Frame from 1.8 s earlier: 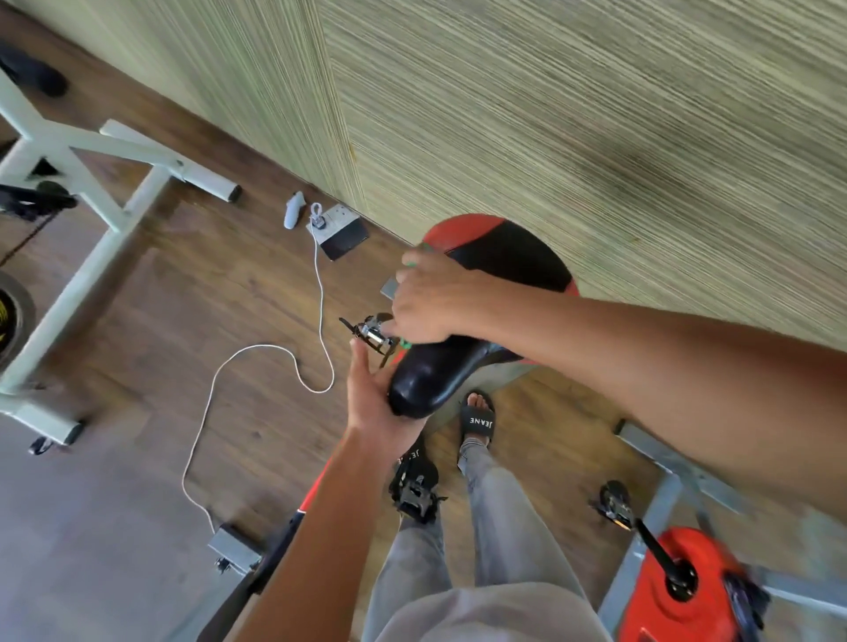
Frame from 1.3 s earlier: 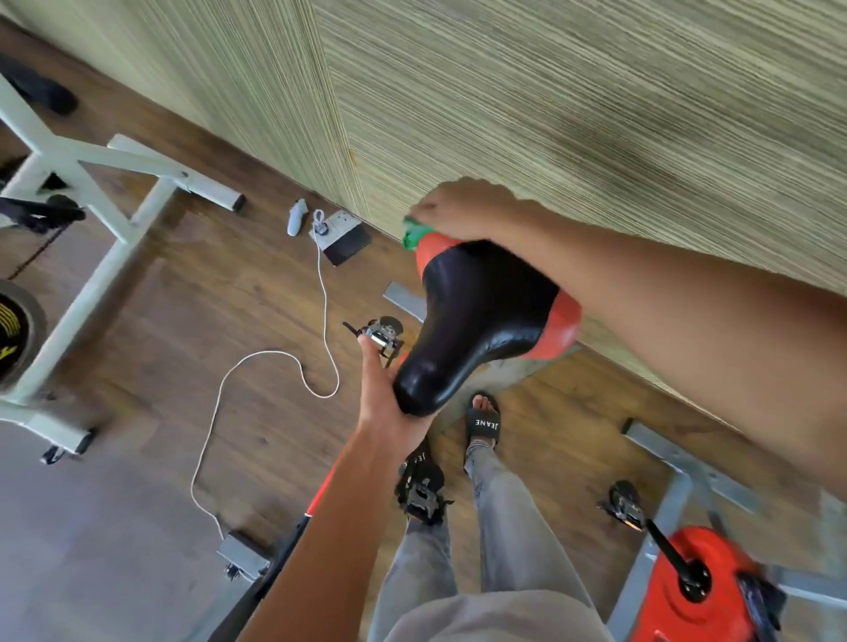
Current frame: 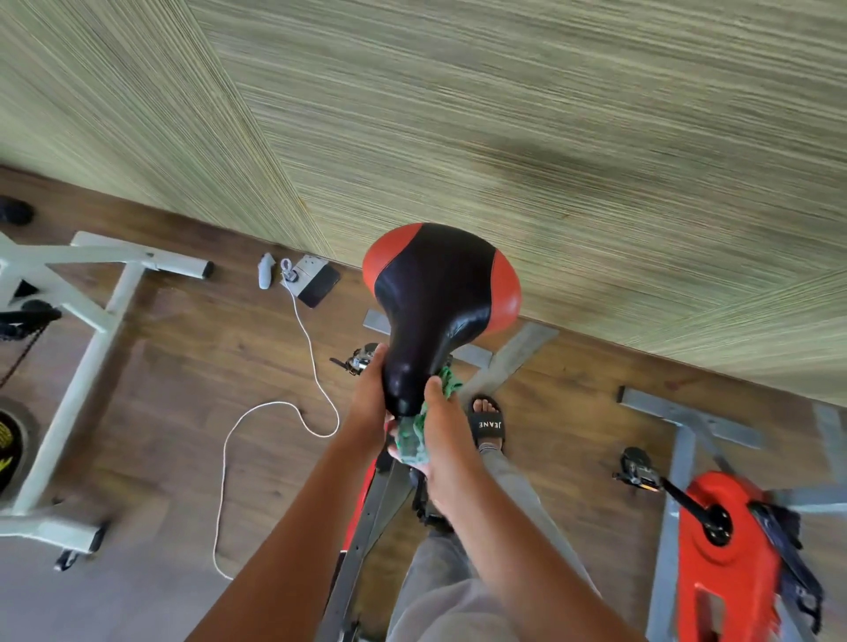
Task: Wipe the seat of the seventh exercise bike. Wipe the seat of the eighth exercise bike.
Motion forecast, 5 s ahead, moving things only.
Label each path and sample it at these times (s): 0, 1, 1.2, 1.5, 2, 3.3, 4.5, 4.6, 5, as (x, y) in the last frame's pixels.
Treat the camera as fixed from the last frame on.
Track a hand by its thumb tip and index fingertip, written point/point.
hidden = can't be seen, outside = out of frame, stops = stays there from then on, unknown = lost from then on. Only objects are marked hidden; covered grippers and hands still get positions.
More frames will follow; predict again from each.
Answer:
green checkered rag: (417, 424) outside hidden hidden hidden hidden hidden hidden hidden
left hand: (387, 351)/(411, 361) outside unknown
right hand: (428, 375)/(411, 388) outside unknown

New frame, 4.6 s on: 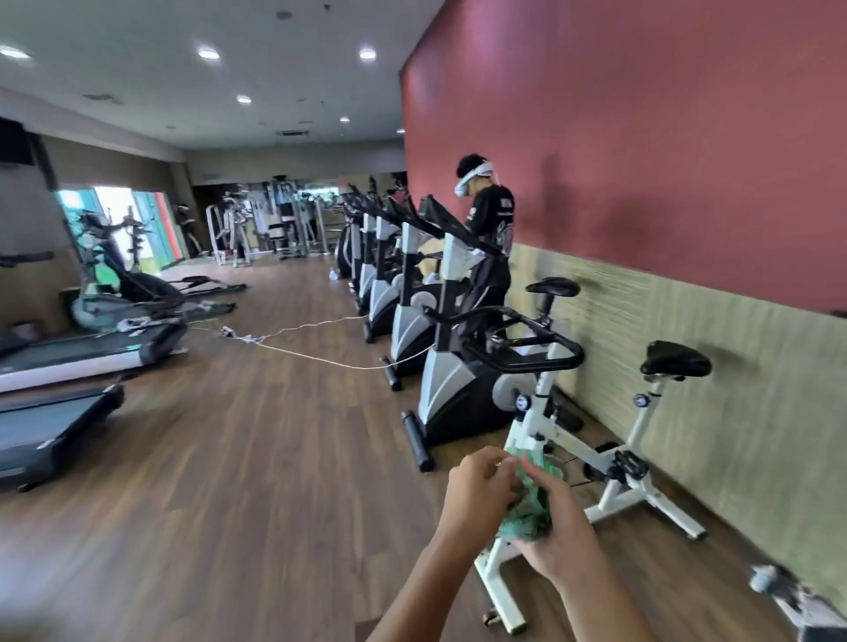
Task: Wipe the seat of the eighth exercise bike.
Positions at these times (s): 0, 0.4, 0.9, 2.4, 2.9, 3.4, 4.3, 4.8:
green checkered rag: (528, 500) (556, 418) (650, 366) hidden hidden (710, 371) (664, 353) (643, 345)
left hand: (511, 461)/(524, 472) (538, 393)/(549, 394) (641, 346)/(648, 348) (650, 357)/(651, 366) unknown
right hand: (516, 459)/(499, 463) (549, 410)/(543, 405) (648, 355)/(639, 350) unknown

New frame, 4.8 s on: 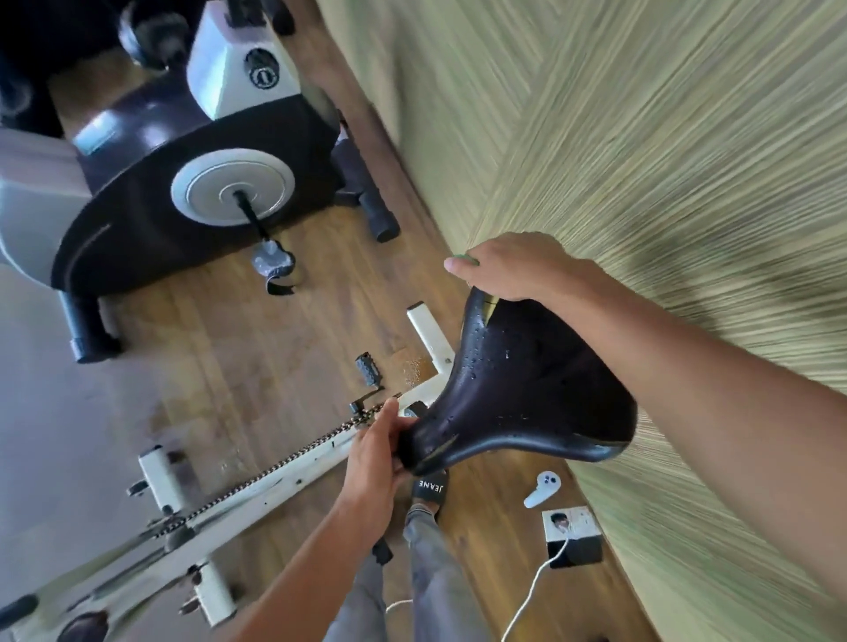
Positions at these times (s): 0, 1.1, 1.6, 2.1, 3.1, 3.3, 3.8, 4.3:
green checkered rag: (466, 259) (422, 378) (430, 391) (553, 306) (436, 411) (532, 363) (594, 354) (494, 395)
left hand: (395, 402)/(422, 430) (374, 419)/(417, 430) (353, 428)/(415, 436) (418, 417)/(430, 422) (400, 429)/(424, 434) (417, 424)/(430, 432) (418, 418)/(437, 421) (424, 414)/(446, 415)
right hand: (448, 253)/(481, 281) (400, 395)/(447, 396) (382, 427)/(411, 422) (546, 325)/(559, 287) (411, 426)/(417, 394) (509, 380)/(532, 348) (600, 364)/(620, 334) (463, 410)/(483, 368)

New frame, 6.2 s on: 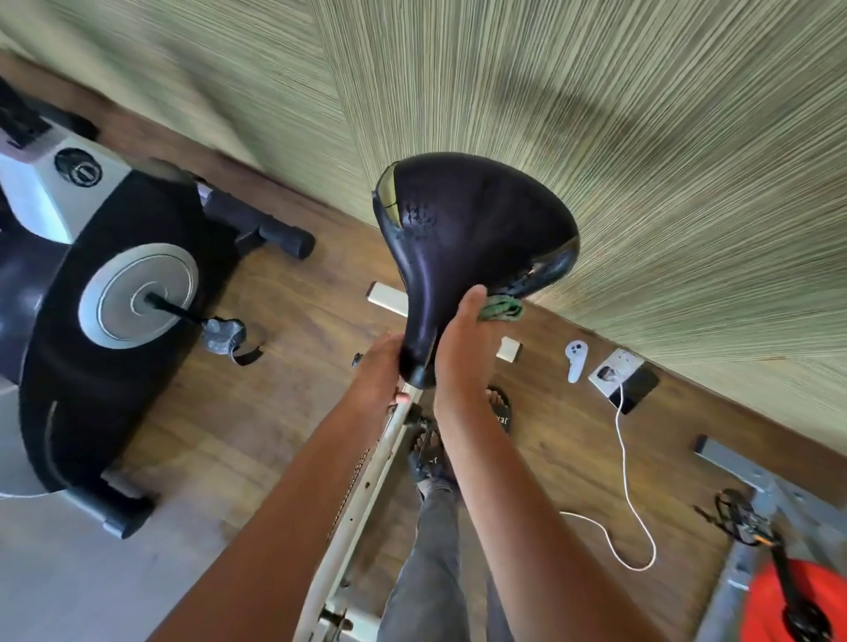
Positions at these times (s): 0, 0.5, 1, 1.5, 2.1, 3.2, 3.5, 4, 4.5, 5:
green checkered rag: (499, 310) (381, 293) (418, 302) (403, 253) hidden (469, 208) (474, 292) (540, 213) (547, 203) (484, 258)
left hand: (405, 342)/(426, 346) (411, 291)/(432, 285) (438, 297)/(406, 271) (419, 247)/(389, 252) (449, 116)/(423, 153) (500, 217)/(491, 164) (488, 306)/(492, 248) (559, 213)/(550, 169) (559, 201)/(553, 160) (514, 305)/(566, 257)
right hand: (478, 288)/(486, 303) (404, 293)/(364, 297) (490, 169)/(506, 165) (489, 170)/(511, 172) (513, 169)/(513, 164) (549, 169)/(525, 186) (554, 155)/(525, 175) (577, 237)/(566, 209) (581, 242)/(568, 221) (592, 225)/(566, 225)

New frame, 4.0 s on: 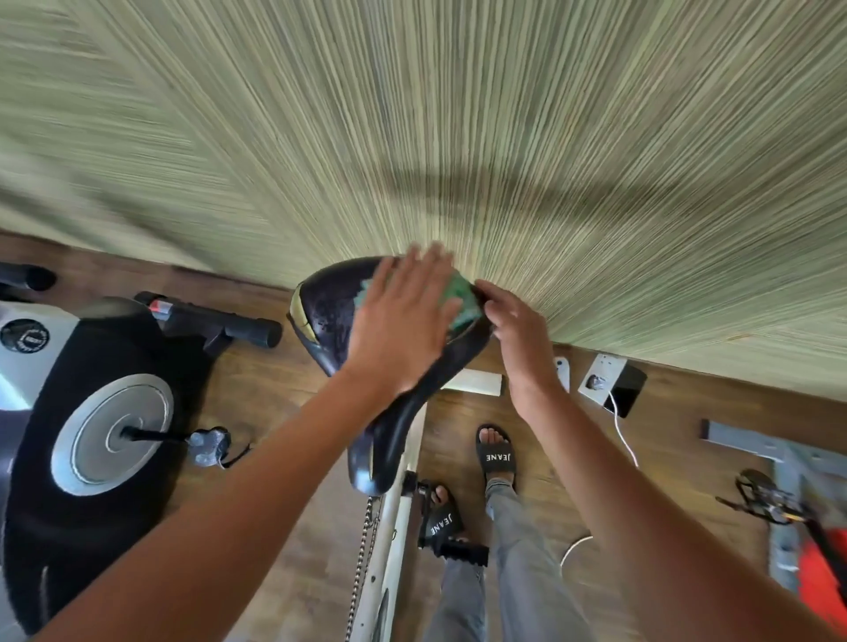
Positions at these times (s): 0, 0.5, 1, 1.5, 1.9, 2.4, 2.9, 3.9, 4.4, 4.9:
green checkered rag: (443, 298) (448, 286) (402, 353) (370, 417) (400, 375) (484, 283) (411, 252) (326, 364) (344, 405) (393, 410)
left hand: (457, 298)/(443, 254) (455, 286)/(444, 244) (444, 388)/(477, 334) (412, 468)/(436, 412) (407, 385)/(404, 327) (480, 259)/(446, 276) (398, 238)/(383, 244) (313, 364)/(334, 383) (334, 395)/(347, 408) (408, 413)/(374, 372)
right hand: (487, 307)/(469, 284) (492, 311)/(475, 293) (492, 299)/(470, 303) (518, 288)/(479, 292) (502, 292)/(476, 291) (510, 303)/(487, 311) (496, 294)/(487, 306) (373, 298)/(394, 249) (373, 300)/(395, 248) (386, 283)/(397, 245)

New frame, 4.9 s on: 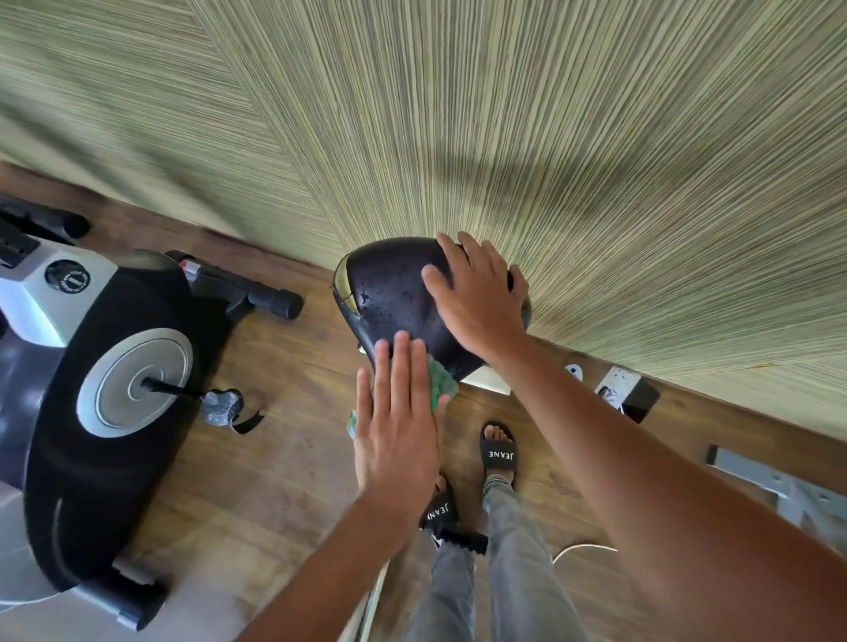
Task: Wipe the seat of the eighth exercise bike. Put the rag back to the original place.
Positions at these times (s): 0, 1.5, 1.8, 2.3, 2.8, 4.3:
green checkered rag: (423, 388) (500, 302) (434, 354) (345, 336) outside hidden
left hand: (438, 393)/(409, 349) (508, 314)/(509, 262) (436, 368)/(418, 316) (355, 331)/(342, 324) outside unknown
right hand: (432, 264)/(445, 229) (544, 310)/(519, 323) (492, 288)/(488, 274) (380, 307)/(378, 300) outside unknown

